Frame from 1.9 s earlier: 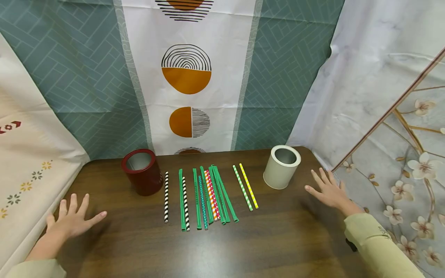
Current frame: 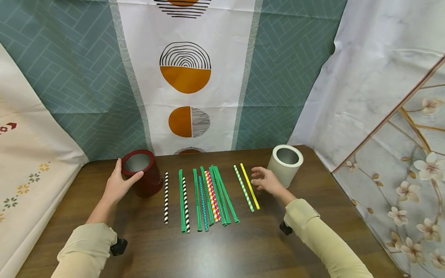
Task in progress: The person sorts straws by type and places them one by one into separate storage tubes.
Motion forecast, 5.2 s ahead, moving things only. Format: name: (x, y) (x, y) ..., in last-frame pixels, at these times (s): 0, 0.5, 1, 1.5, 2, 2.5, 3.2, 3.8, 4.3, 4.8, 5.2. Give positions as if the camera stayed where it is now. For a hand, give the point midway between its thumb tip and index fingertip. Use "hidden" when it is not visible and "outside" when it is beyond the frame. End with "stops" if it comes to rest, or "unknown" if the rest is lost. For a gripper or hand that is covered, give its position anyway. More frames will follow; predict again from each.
yellow paper straw: (250, 186) (250, 186) (250, 186) (251, 183) (243, 171) (229, 155) (198, 138) (173, 140) (158, 148) (153, 156) (148, 162)
right hand: (249, 176) (246, 176) (245, 180) (246, 177) (240, 165) (228, 151) (197, 134) (172, 139) (156, 146) (149, 156) (151, 160)

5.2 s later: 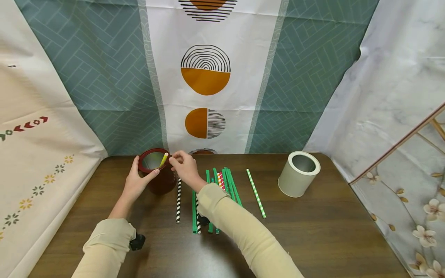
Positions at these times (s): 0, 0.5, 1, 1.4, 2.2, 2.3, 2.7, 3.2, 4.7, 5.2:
green and white striped straw: (256, 193) (256, 193) (256, 193) (256, 193) (256, 193) (256, 193) (262, 195) (260, 193) (243, 171) (229, 150)
right hand: (167, 159) (189, 160) (211, 165) (225, 170) (246, 178) (248, 179) (249, 183) (248, 184) (239, 162) (227, 143)

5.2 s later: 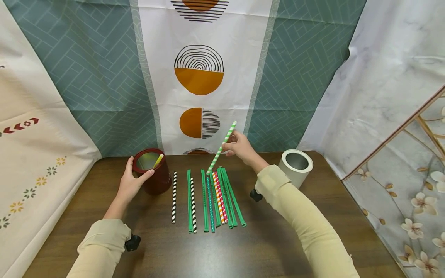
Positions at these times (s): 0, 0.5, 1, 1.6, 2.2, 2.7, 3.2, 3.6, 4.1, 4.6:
green and white striped straw: (222, 148) (204, 134) (183, 141) (177, 143) (169, 152) (165, 156) (158, 161) stops
right hand: (221, 142) (205, 129) (185, 137) (177, 140) (170, 149) (166, 155) (169, 158) (187, 158) (204, 166) (213, 176)

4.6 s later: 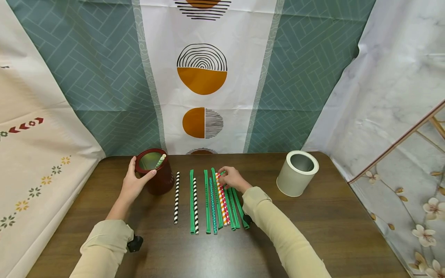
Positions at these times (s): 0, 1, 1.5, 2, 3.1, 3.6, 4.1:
red polka-dot straw: (224, 199) (223, 199) (226, 199) (226, 192) (220, 167) (215, 152) (205, 139)
right hand: (216, 177) (216, 185) (217, 185) (217, 179) (219, 156) (216, 140) (210, 127)

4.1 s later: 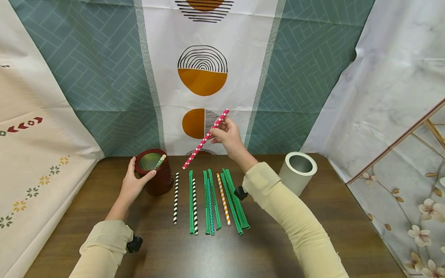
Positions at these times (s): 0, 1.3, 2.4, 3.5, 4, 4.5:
red polka-dot straw: (206, 139) (175, 147) (161, 162) stops
right hand: (210, 128) (178, 141) (169, 154) (209, 161) (216, 174) (217, 181)

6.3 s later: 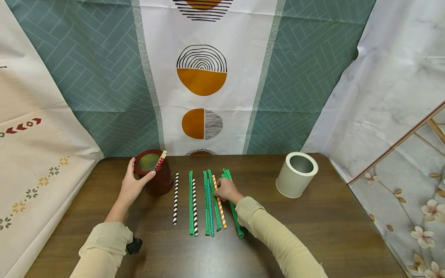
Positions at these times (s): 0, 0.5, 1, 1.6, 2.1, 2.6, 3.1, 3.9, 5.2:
orange and white striped straw: (220, 202) (221, 200) (217, 185) (205, 159) (189, 144) (175, 149) (172, 150) (163, 158) (161, 160)
right hand: (214, 190) (214, 189) (212, 173) (206, 148) (192, 134) (178, 144) (173, 146) (165, 156) (198, 172)

